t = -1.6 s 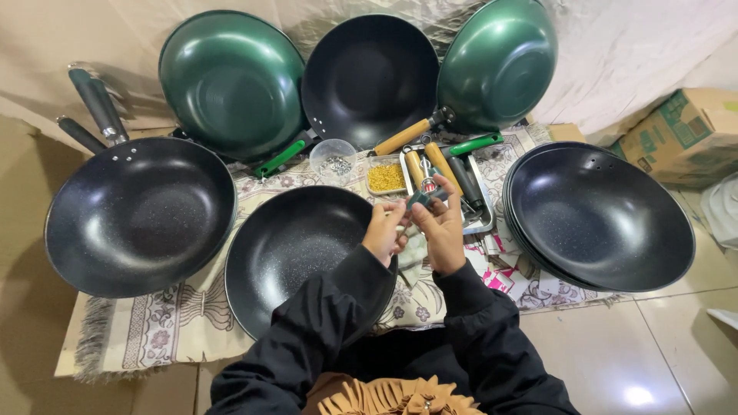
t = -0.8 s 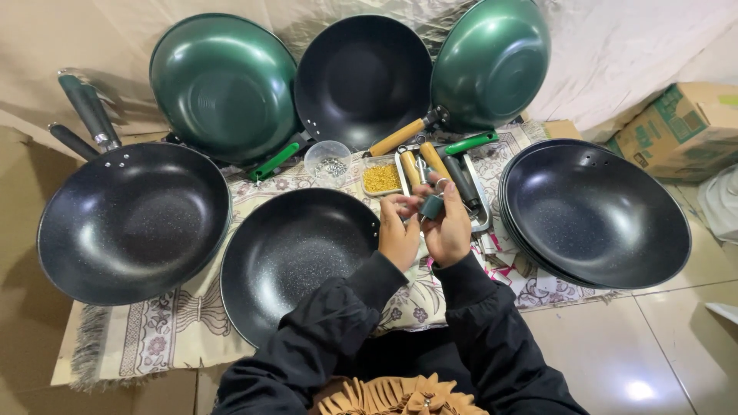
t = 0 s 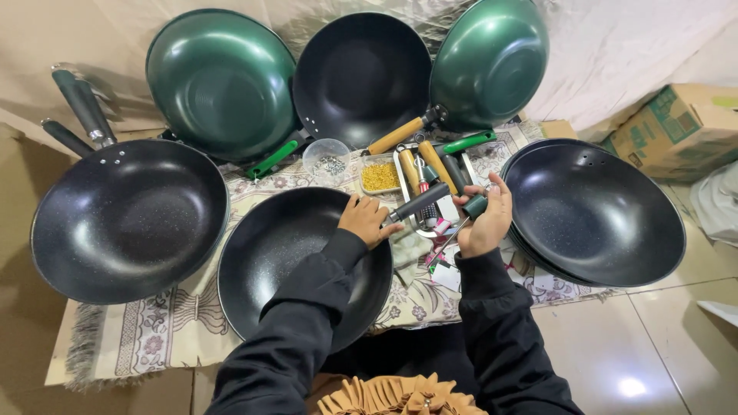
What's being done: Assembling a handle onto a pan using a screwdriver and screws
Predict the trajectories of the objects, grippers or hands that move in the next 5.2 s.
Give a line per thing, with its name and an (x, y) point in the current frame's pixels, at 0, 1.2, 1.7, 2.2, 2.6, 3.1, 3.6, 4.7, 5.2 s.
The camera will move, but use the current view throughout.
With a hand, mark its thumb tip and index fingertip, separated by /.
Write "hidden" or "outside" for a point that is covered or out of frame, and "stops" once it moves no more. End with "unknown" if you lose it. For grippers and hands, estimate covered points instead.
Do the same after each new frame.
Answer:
black wok with black handle: (304, 270) (286, 323) (284, 327) (282, 329) stops
dark green handle cap with long eye screw: (475, 205) (467, 166) (454, 159) (454, 157) (417, 170) (401, 188) stops
left hand: (404, 229)/(380, 219) (387, 237)/(363, 236) (384, 237)/(361, 242) (380, 237)/(357, 242) stops
right hand: (502, 187)/(498, 174) (492, 152)/(491, 143) (477, 147)/(474, 137) (478, 146)/(477, 137) (431, 155)/(429, 148) (410, 167)/(409, 162) (397, 177)/(410, 160) (432, 167)/(410, 156) (404, 171)/(405, 159)

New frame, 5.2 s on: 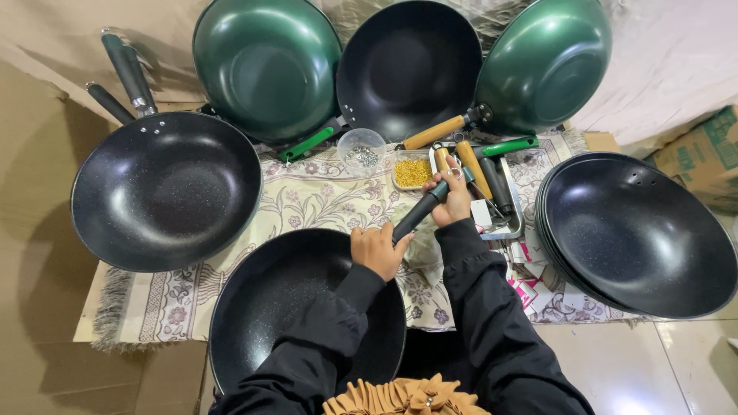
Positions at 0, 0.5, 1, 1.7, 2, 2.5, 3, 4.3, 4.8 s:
right hand: (446, 169)/(449, 157) (462, 168)/(446, 156) (471, 168)/(448, 166) (474, 167)/(446, 153) (467, 167)/(446, 154) stops

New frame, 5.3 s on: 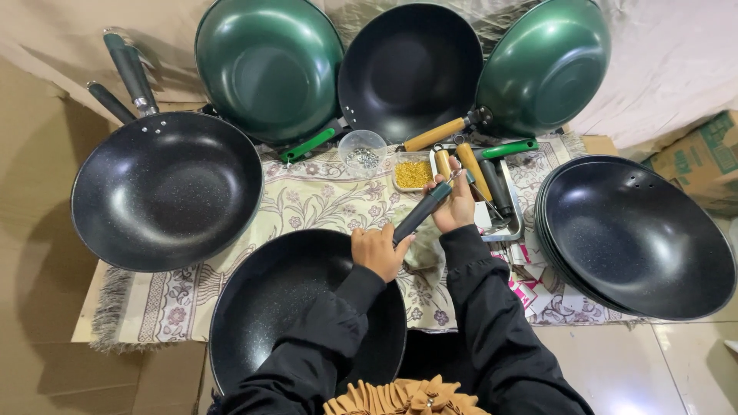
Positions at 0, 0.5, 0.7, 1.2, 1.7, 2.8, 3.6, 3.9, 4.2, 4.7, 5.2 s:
right hand: (467, 170)/(452, 158) (450, 170)/(456, 156) (458, 169)/(455, 163) (454, 169)/(455, 164) (453, 169)/(454, 165) (452, 170)/(452, 166) (472, 167)/(448, 160) (472, 174)/(450, 158) (466, 171)/(452, 171) (474, 172)/(449, 157) (457, 170)/(450, 163)

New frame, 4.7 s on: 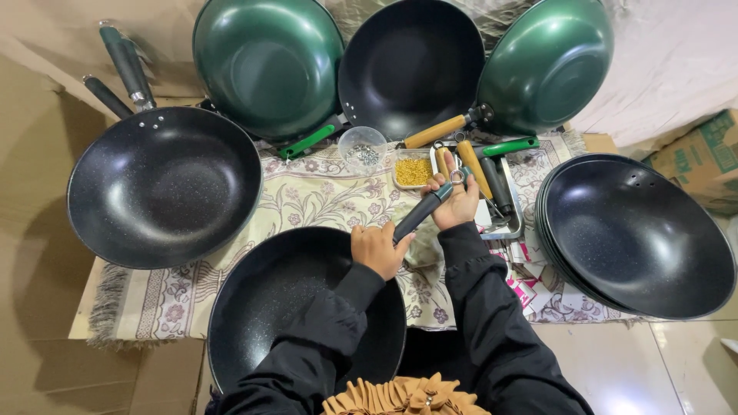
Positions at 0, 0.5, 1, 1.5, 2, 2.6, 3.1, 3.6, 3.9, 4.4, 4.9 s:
right hand: (475, 170)/(450, 155) (458, 168)/(451, 161) (469, 171)/(449, 154) (457, 167)/(450, 159) (471, 170)/(454, 153) (478, 171)/(453, 155) (466, 169)/(452, 160) (471, 172)/(451, 154) (474, 171)/(451, 155) (468, 168)/(454, 170) (452, 171)/(446, 159)

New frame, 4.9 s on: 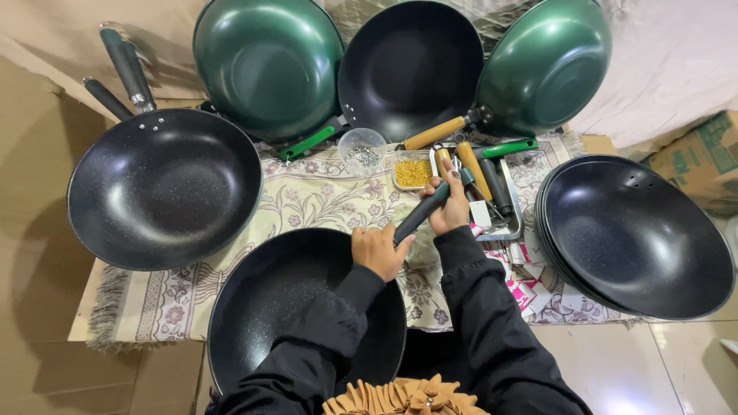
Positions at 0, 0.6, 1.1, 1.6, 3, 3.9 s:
right hand: (452, 171)/(447, 159) (473, 178)/(451, 161) (457, 176)/(450, 164) (467, 177)/(448, 161) stops

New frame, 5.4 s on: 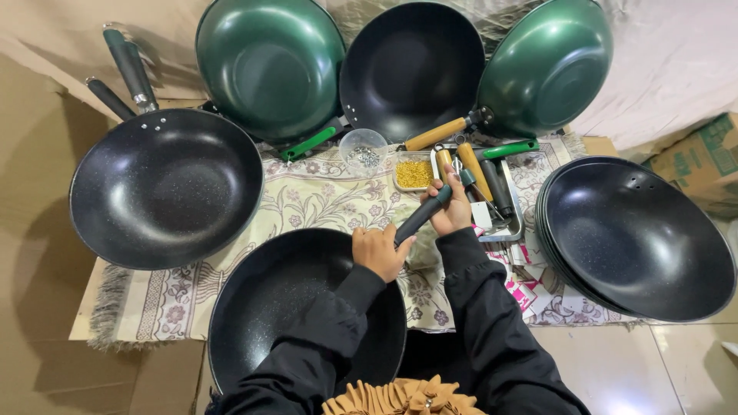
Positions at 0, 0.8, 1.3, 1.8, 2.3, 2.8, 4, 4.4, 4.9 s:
right hand: (454, 172)/(448, 164) (464, 178)/(451, 171) (459, 174)/(450, 174) (454, 174)/(449, 167) (465, 180)/(450, 163) (466, 177)/(450, 166) (452, 175)/(450, 164) (462, 179)/(446, 163) (469, 177)/(453, 170)

